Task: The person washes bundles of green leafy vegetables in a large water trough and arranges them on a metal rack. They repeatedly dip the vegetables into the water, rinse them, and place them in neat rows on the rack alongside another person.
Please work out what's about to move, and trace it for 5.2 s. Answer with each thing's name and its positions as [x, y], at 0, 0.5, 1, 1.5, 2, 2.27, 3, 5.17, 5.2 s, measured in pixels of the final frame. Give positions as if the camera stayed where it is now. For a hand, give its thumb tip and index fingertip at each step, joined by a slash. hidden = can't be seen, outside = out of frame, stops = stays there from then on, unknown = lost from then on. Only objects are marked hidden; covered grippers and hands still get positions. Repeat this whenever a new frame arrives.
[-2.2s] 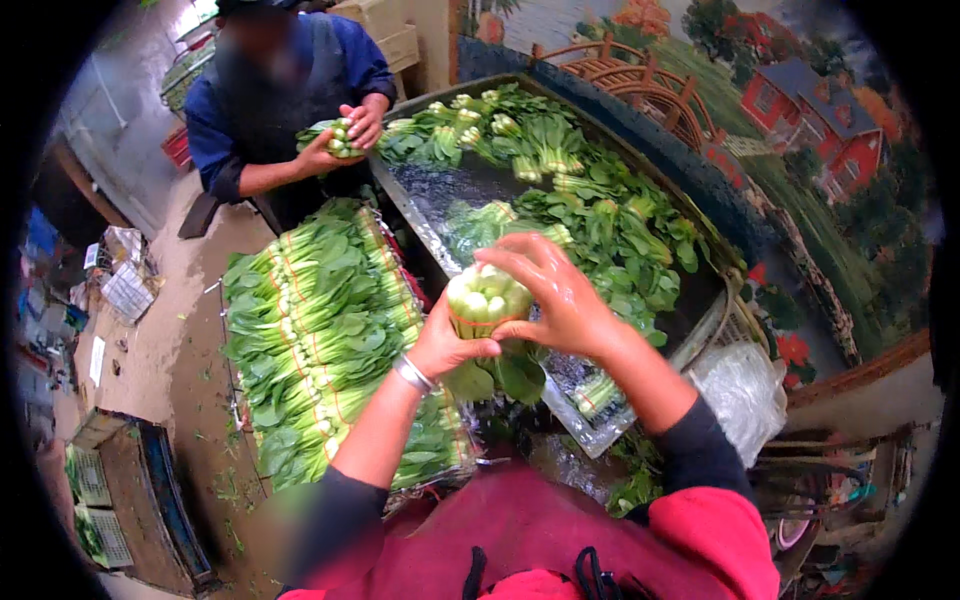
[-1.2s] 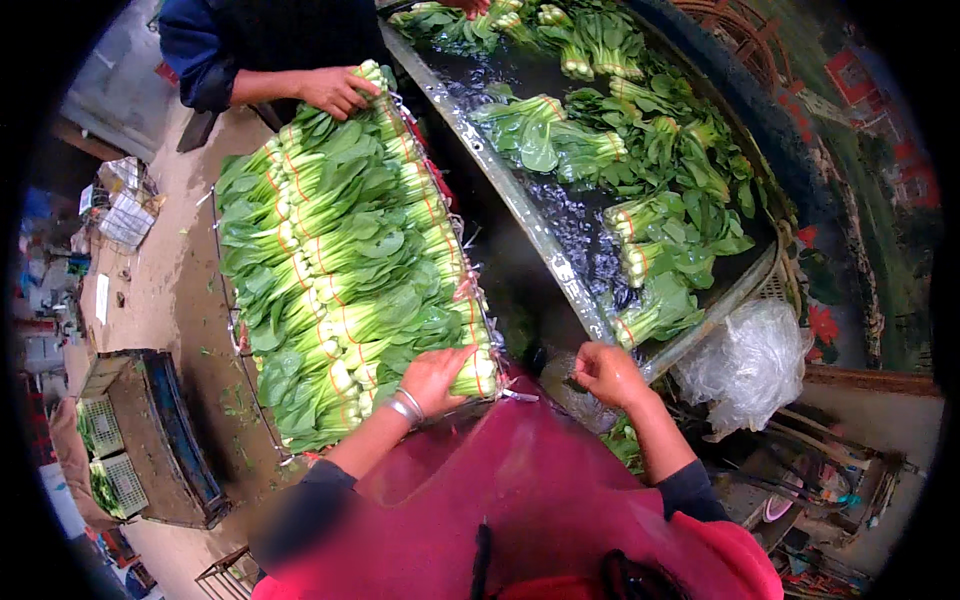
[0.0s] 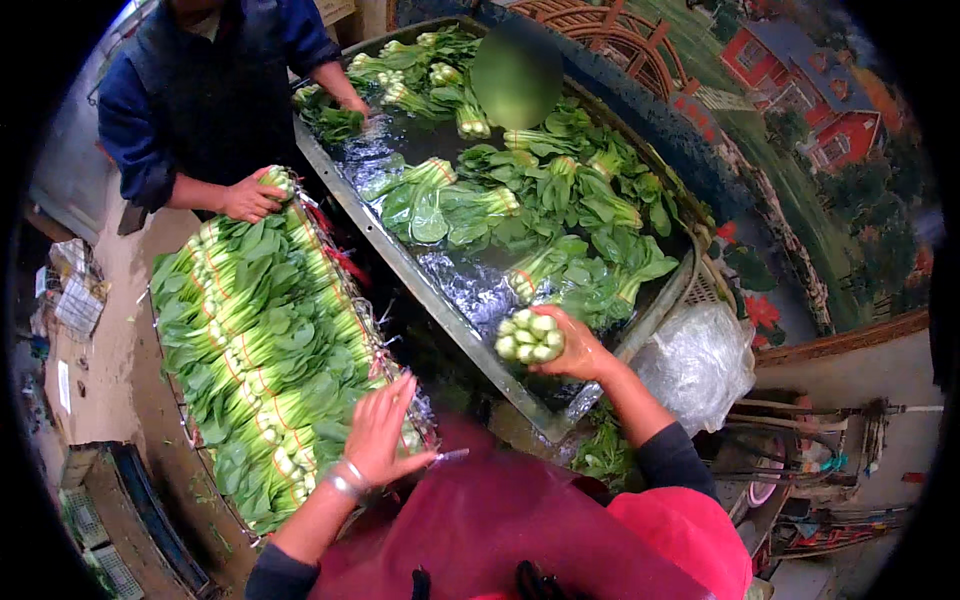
banded bok choy bundle: [533, 339] [345, 375] [376, 412] [363, 423] stops
banded bok choy bundle: [593, 294] [593, 294] [593, 294] [583, 323] [554, 336] [496, 335] [361, 378] hidden hidden
banded bok choy bundle: [477, 211] [477, 211] [477, 211] [477, 211] [477, 211] [477, 211] [477, 211] [440, 291] [433, 298]
left hand: [435, 459]/[419, 382] [352, 409]/[334, 343] [383, 435]/[378, 386] [396, 427]/[383, 399] [452, 428]/[422, 353] [519, 394]/[463, 303] [372, 397]/[371, 353] [439, 355]/[413, 238] [436, 359]/[411, 240]
right hand: [534, 373]/[529, 313] [406, 427]/[399, 391] [409, 472]/[395, 449] [566, 361]/[551, 323] [547, 381]/[545, 315] [464, 389]/[508, 288] [383, 457]/[371, 416] [438, 327]/[449, 251] [431, 337]/[438, 255]

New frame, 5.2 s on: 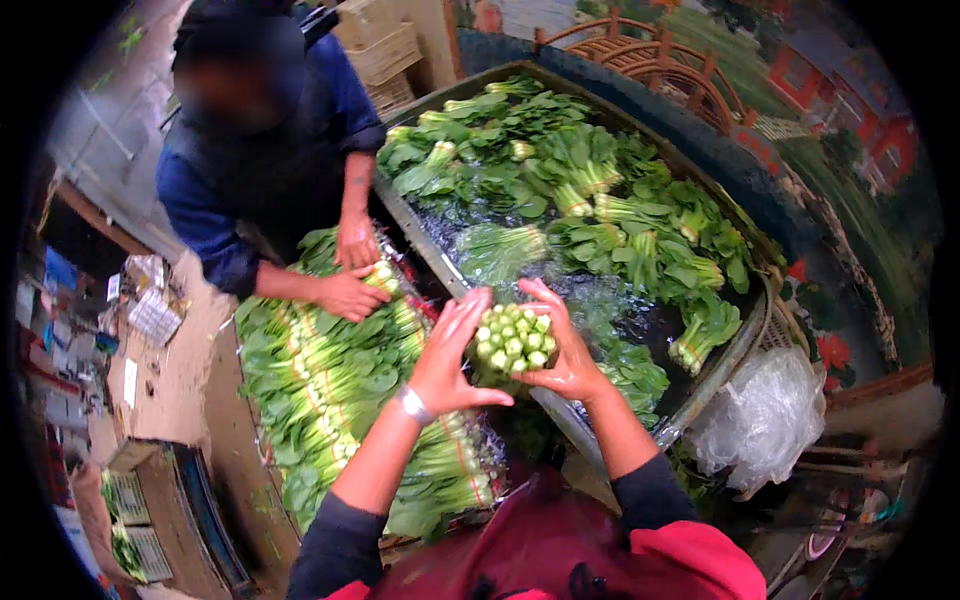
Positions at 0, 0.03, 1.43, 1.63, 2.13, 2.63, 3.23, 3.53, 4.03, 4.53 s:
banded bok choy bundle: [513, 342] [506, 349] [413, 393] stops
banded bok choy bundle: [502, 249] [502, 249] [457, 303] [374, 342] [427, 396] [412, 399] stops
banded bok choy bundle: hidden hidden [614, 309] [614, 309] [614, 309] [614, 309] [589, 260] [597, 261] [512, 308] [333, 396]
left hand: [510, 401]/[487, 294] [508, 404]/[485, 295] [449, 360]/[428, 263] [393, 380]/[374, 317] [428, 414]/[429, 372] [439, 397]/[440, 387] [432, 409]/[428, 393] [435, 407]/[427, 390] [518, 364]/[495, 270] [336, 428]/[317, 364]
right hand: [510, 375]/[521, 305] [504, 384]/[510, 309] [454, 333]/[448, 260] [408, 372]/[397, 307] [426, 464]/[422, 427] [437, 453]/[435, 423] [588, 249]/[612, 269] [587, 260]/[616, 264] [515, 344]/[518, 271] [615, 273]/[643, 265]

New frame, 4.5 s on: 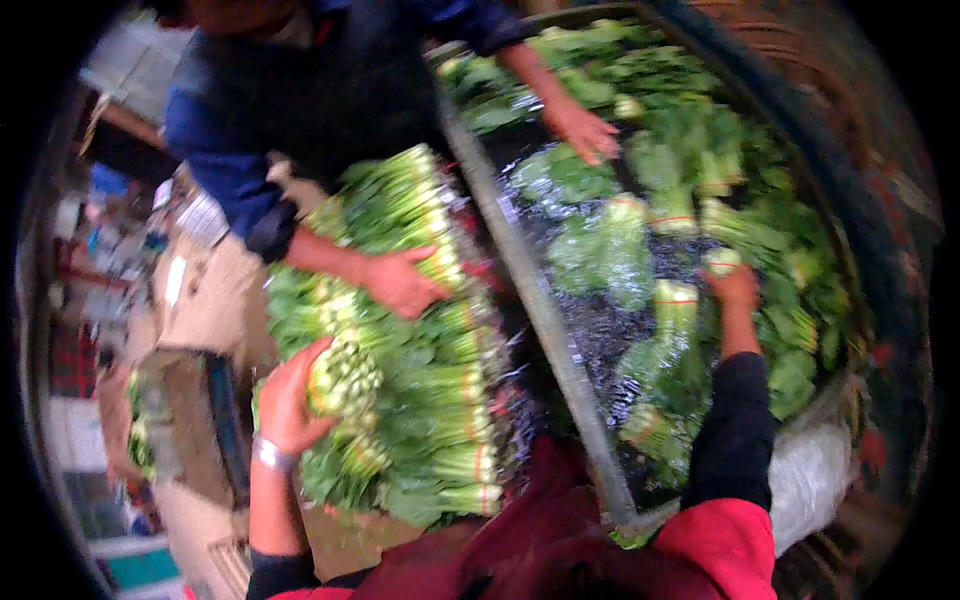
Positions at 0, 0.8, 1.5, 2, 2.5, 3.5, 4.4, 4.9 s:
banded bok choy bundle: [343, 381] hidden hidden [462, 395] hidden hidden hidden hidden
banded bok choy bundle: [723, 273] [401, 345] [452, 341] [448, 362] [448, 362] hidden hidden hidden
banded bok choy bundle: [670, 322] [670, 322] [670, 322] [670, 322] [614, 343] [346, 436] [413, 429] [413, 429]
banded bok choy bundle: hidden hidden hidden hidden hidden [483, 466] [348, 398] [358, 406]
banded bok choy bundle: hidden hidden hidden hidden hidden hidden [415, 511] [327, 474]
left hand: [345, 413]/[329, 342] [439, 400]/[389, 274] [457, 364]/[465, 311] [475, 354]/[471, 334] [480, 385]/[456, 345] [375, 450]/[359, 408] [371, 380]/[354, 358] [300, 485]/[308, 471]
right hand: [700, 276]/[732, 275] [422, 399]/[462, 300] [425, 428]/[447, 383] [559, 357]/[573, 336] [597, 347]/[616, 321] [480, 491]/[540, 401] [377, 555]/[383, 483] [334, 488]/[305, 457]

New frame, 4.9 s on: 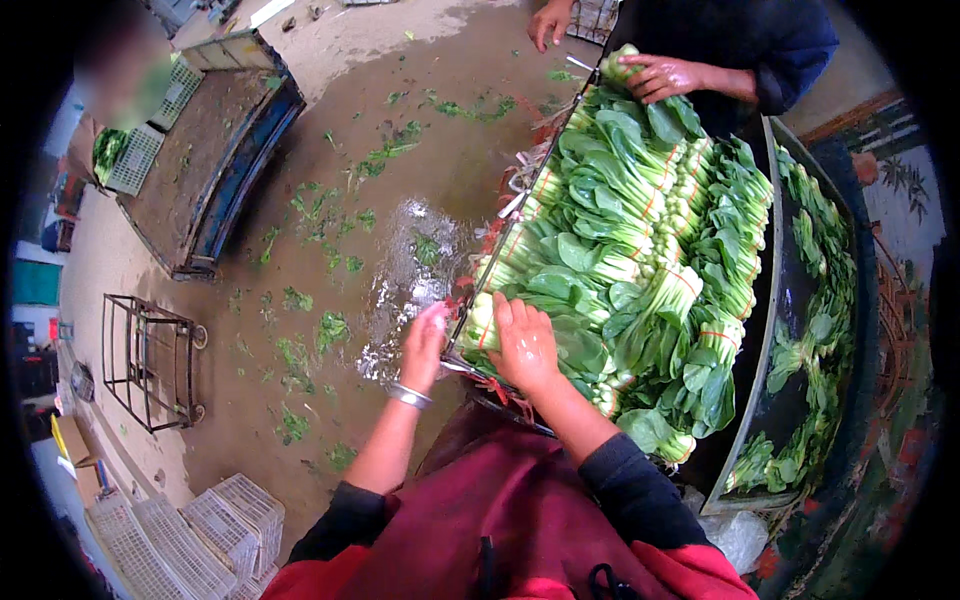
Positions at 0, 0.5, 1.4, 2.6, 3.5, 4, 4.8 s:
banded bok choy bundle: [498, 327] [462, 336] hidden [529, 373] stops
banded bok choy bundle: [787, 343] [787, 343] [754, 345] [518, 300] hidden hidden [528, 315]
banded bok choy bundle: [780, 472] [780, 472] [780, 472] [780, 472] [780, 472] [778, 424] [546, 236]
left hand: [436, 315]/[439, 300] [455, 324]/[453, 303] [418, 307]/[415, 283] [483, 329]/[465, 299] [480, 298]/[489, 264] [473, 299]/[474, 267] [510, 301]/[479, 275]
right hand: [494, 349]/[501, 292] [448, 361]/[458, 323] [770, 339]/[774, 337] [488, 323]/[513, 275] [765, 465]/[775, 446] [765, 433]/[789, 425] [533, 265]/[560, 211]

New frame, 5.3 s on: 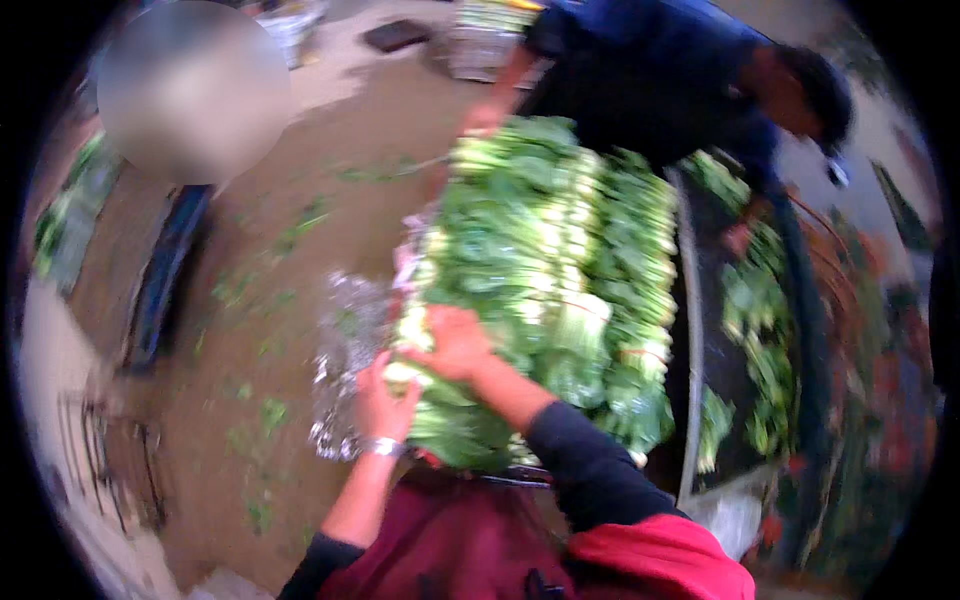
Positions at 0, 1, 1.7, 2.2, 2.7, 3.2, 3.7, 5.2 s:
banded bok choy bundle: hidden [721, 285] [757, 343] [442, 269] [424, 298] hidden hidden hidden
banded bok choy bundle: [772, 345] [772, 345] [772, 345] [772, 345] [772, 345] [772, 345] [761, 346] [438, 246]
left hand: [404, 384]/[376, 358] [447, 357]/[429, 315] [711, 386]/[716, 285] [421, 339]/[384, 313] [418, 365]/[393, 338] [397, 271]/[393, 245] [353, 273]/[354, 248] [420, 309]/[402, 285]
right hand: [397, 357]/[420, 317] [688, 301]/[715, 303] [737, 389]/[735, 316] [457, 308]/[462, 247] [410, 319]/[424, 282] [392, 302]/[390, 273] [722, 364]/[748, 325] [433, 274]/[440, 215]

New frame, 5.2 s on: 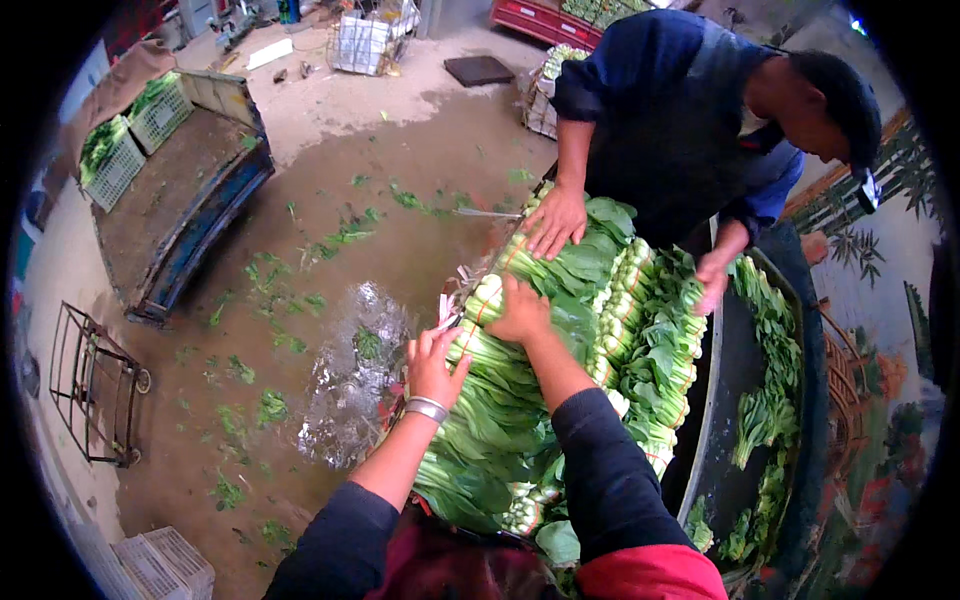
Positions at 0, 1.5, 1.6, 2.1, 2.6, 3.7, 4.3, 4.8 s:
banded bok choy bundle: [653, 447] [653, 447] [653, 447] [653, 447] hidden [623, 458] [710, 505] [568, 530]
banded bok choy bundle: [597, 422] [597, 422] [597, 422] [597, 422] [597, 422] [597, 422] [596, 404] [496, 494]
banded bok choy bundle: [502, 303] hidden hidden hidden [570, 393] hidden hidden hidden
banded bok choy bundle: hidden [735, 429] [722, 431] [753, 533] [680, 506] [568, 322] [556, 310] [556, 310]
left hand: [467, 357]/[458, 328] [428, 452]/[431, 415] [475, 501]/[474, 461] [715, 531]/[767, 501] [662, 528]/[672, 458] [586, 380]/[616, 358] [596, 411]/[575, 369] [468, 505]/[517, 477]
right hand: [488, 326]/[511, 273] [703, 435]/[730, 443] [692, 440]/[708, 443] [767, 504]/[733, 507] [619, 550]/[710, 458] [618, 445]/[649, 443] [689, 515]/[717, 477] [553, 533]/[563, 502]

